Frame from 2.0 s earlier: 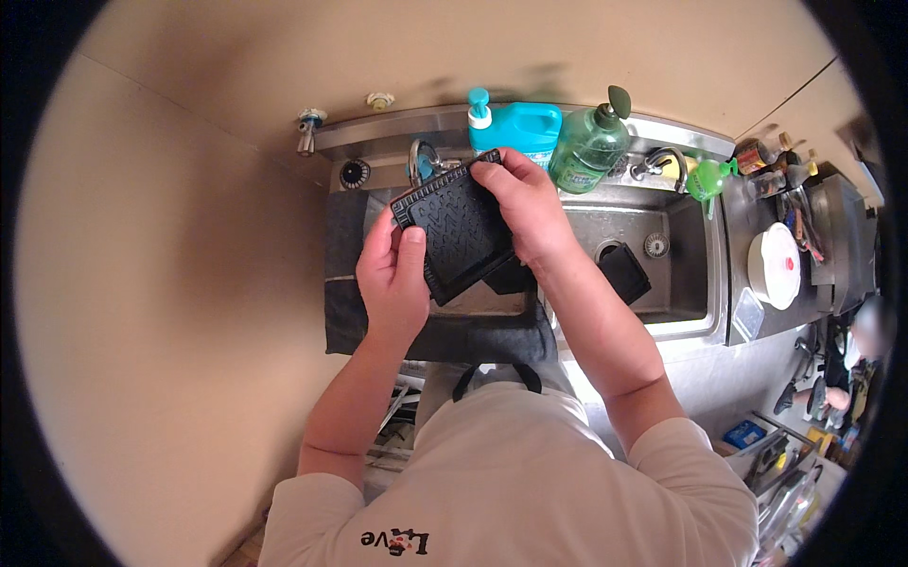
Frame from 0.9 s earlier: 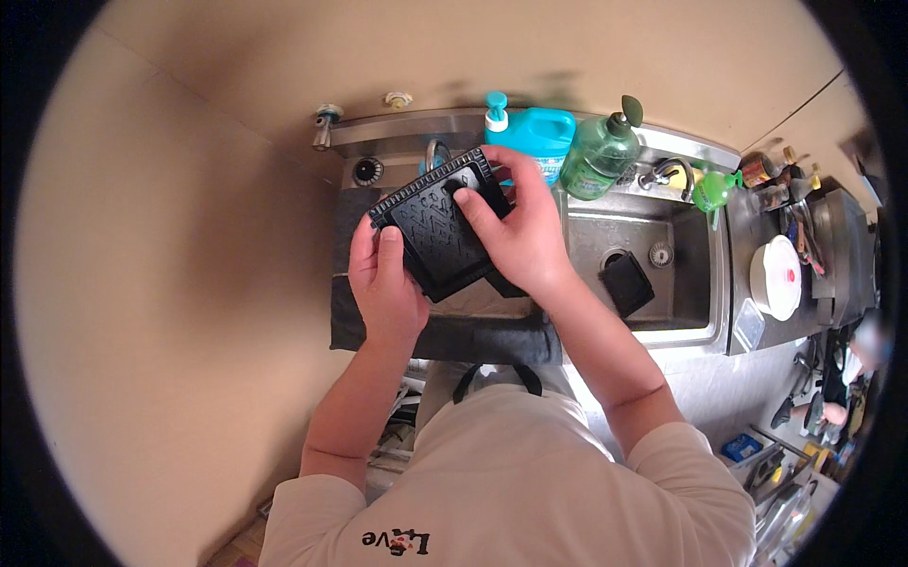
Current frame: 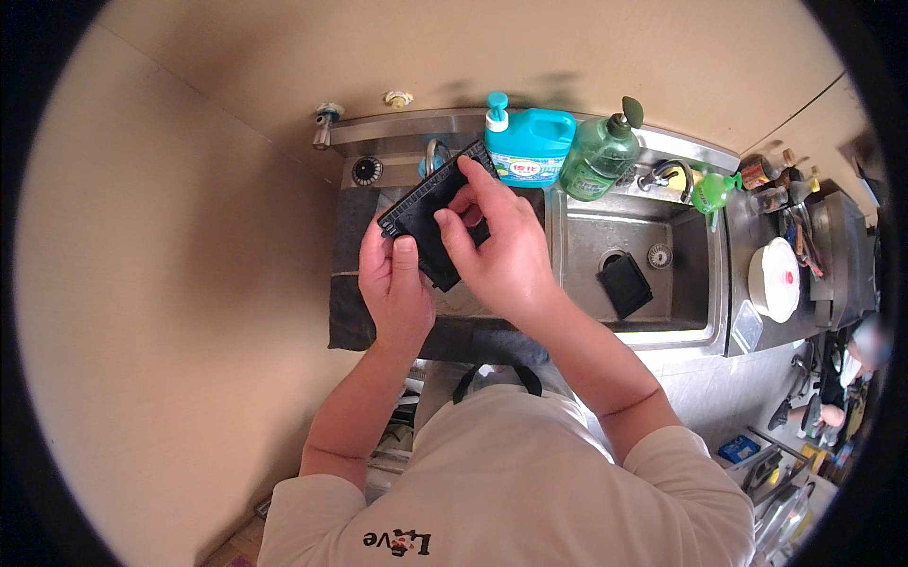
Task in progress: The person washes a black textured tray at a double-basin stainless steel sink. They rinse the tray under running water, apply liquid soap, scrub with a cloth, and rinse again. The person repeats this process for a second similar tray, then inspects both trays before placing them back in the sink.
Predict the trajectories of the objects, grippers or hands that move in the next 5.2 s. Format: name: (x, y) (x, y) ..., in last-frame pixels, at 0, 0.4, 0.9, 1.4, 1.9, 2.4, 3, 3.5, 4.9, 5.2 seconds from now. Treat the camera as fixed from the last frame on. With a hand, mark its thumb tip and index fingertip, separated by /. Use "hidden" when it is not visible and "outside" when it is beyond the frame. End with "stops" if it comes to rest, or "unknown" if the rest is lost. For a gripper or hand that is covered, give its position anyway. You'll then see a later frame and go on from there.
black square textured tray: (440, 214) (434, 216) (431, 218) (427, 220) (438, 234) (454, 281) (457, 296) (445, 288) (491, 206) (489, 207)
left hand: (403, 236)/(401, 207) (394, 237)/(390, 210) (394, 241)/(390, 211) (386, 239)/(386, 211) (388, 243)/(388, 220) (425, 272)/(428, 269) (427, 282)/(430, 280) (415, 274)/(416, 269) (430, 200)/(429, 173) (430, 202)/(428, 172)
right hand: (447, 220)/(462, 171) (434, 232)/(444, 173) (443, 217)/(464, 155) (445, 216)/(453, 162) (457, 202)/(458, 185) (469, 261)/(470, 254) (474, 281)/(478, 281) (451, 259)/(454, 267) (561, 185)/(547, 191) (556, 187)/(547, 191)

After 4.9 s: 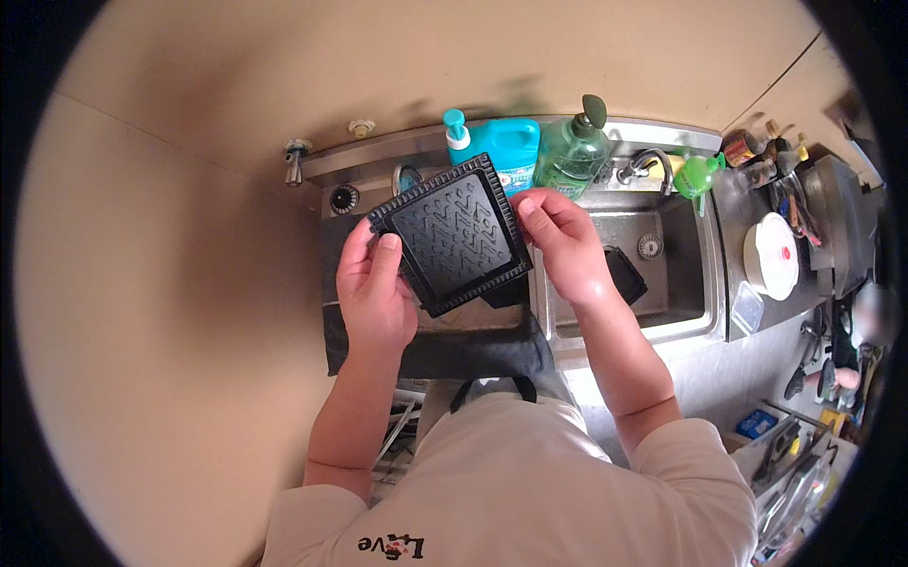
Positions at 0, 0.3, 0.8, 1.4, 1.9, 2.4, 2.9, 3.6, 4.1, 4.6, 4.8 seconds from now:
black square textured tray: (453, 234) (448, 237) (442, 244) (409, 223) (408, 225) (412, 228) (416, 230) (437, 250) (524, 294) (673, 315) (732, 425)
left hand: (390, 237)/(387, 208) (388, 241)/(385, 209) (379, 249)/(376, 220) (343, 248)/(342, 220) (340, 254)/(336, 222) (335, 255)/(343, 225) (318, 254)/(353, 218) (409, 274)/(404, 248) (498, 302)/(516, 296) (538, 318)/(557, 308) (611, 364)/(627, 355)
right hand: (523, 202)/(511, 209) (516, 206)/(509, 211) (510, 211)/(502, 213) (520, 237)/(502, 240) (517, 237)/(501, 240) (519, 236)/(505, 244) (522, 237)/(510, 247) (536, 250)/(528, 250) (519, 323)/(526, 288) (671, 338)/(671, 344) (729, 439)/(720, 439)

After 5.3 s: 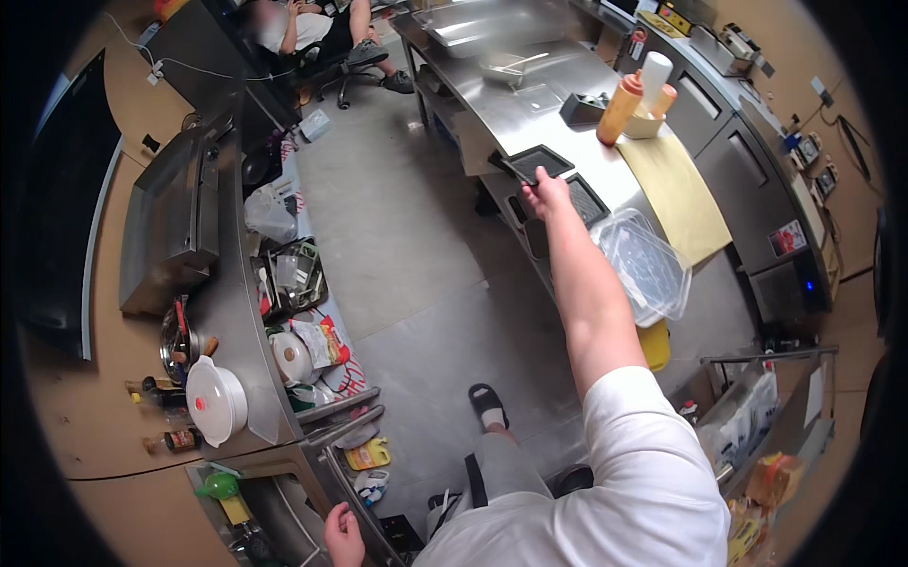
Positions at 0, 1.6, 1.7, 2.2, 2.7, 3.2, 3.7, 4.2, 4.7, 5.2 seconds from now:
black square textured tray: hidden (334, 495) (335, 493) (338, 491) (299, 547) outside outside outside outside outside
left hand: (350, 514)/(345, 504) outside outside outside outside outside outside outside outside outside
right hand: (537, 168)/(538, 173) (324, 479)/(322, 474) (324, 479)/(322, 474) (330, 478)/(323, 468) (300, 538)/(292, 532) outside outside outside outside outside

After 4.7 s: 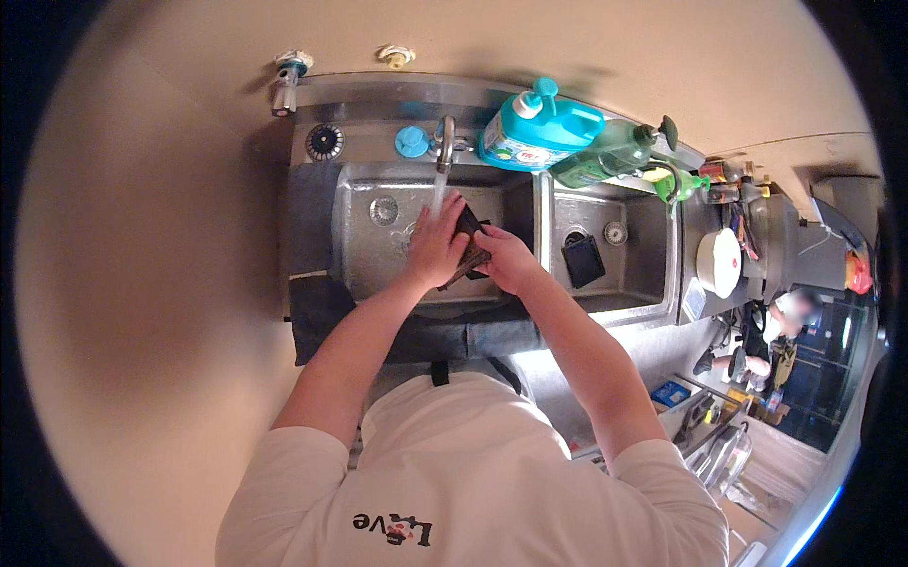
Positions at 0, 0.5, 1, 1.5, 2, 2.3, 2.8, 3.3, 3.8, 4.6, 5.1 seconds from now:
black square textured tray: (467, 244) (426, 231) (453, 236) (414, 238) (410, 244) (489, 203) (530, 174) (527, 170) (514, 158) (486, 140) (481, 148)
left hand: (460, 235)/(457, 202) (404, 212)/(422, 211) (439, 228)/(440, 221) (402, 239)/(402, 224) (415, 253)/(418, 238) (467, 198)/(468, 176) (513, 157)/(520, 135) (506, 150)/(514, 128) (490, 141)/(498, 119) (458, 129)/(464, 107) (450, 140)/(454, 119)
right hand: (475, 231)/(465, 229) (438, 257)/(431, 239) (458, 170)/(449, 166) (464, 133)/(458, 134) (498, 205)/(496, 197) (567, 80)/(558, 67) (535, 83)/(522, 76) stops

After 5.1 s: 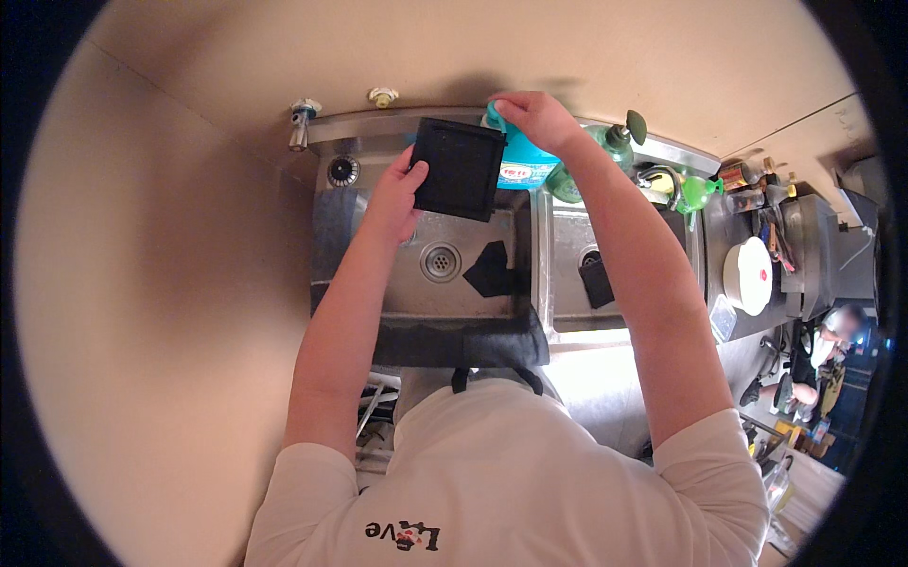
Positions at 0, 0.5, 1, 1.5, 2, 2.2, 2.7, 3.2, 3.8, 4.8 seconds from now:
black square textured tray: (457, 169) (379, 245) (359, 243) (383, 189) (377, 175) (364, 182) (356, 198) (349, 206) (354, 227) (343, 294)
dark gray dishcloth: (491, 271) (487, 265) (477, 280) (476, 268) (469, 252) (465, 265) (461, 260) (448, 251) (456, 256) (464, 264)
left hand: (426, 164)/(432, 146) (347, 259)/(350, 245) (319, 275)/(330, 247) (334, 227)/(345, 190) (317, 216)/(342, 170) (306, 222)/(331, 175) (307, 241)/(317, 199) (303, 254)/(321, 206) (308, 267)/(323, 230) (307, 326)/(320, 301)
right hand: (499, 107)/(497, 102) (470, 290)/(478, 258) (468, 284)/(477, 275) (467, 267)/(470, 264) (460, 247)/(469, 260) (458, 266)/(470, 269) (460, 275)/(473, 257) (468, 272)/(480, 260) (467, 254)/(480, 261) (473, 275)/(478, 274)

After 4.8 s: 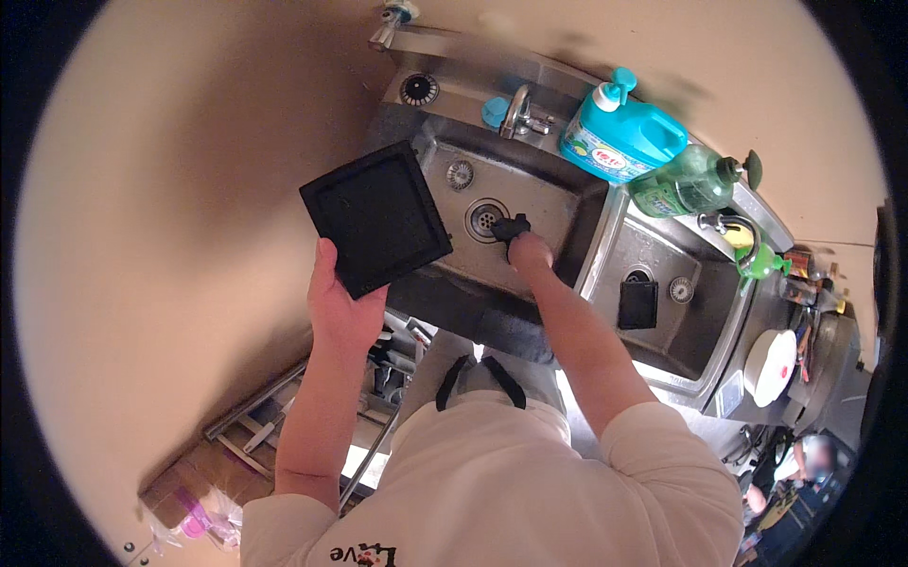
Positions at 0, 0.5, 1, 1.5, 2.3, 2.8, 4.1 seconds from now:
black square textured tray: (376, 217) (411, 197) (441, 193) (431, 208) (446, 206) (463, 205) (457, 191)
dark gray dishcloth: (511, 231) (534, 241) (561, 232) (560, 229) (630, 227) (624, 236) (546, 224)
left hand: (322, 240)/(347, 216) (353, 211)/(377, 189) (372, 209)/(399, 184) (373, 223)/(393, 196) (391, 218)/(410, 194) (400, 214)/(423, 187) (412, 219)/(412, 184)
right hand: (517, 246)/(521, 247) (551, 214)/(552, 232) (562, 220)/(577, 228) (562, 204)/(577, 210) (691, 207)/(657, 189) (650, 215)/(625, 190) (538, 242)/(521, 211)

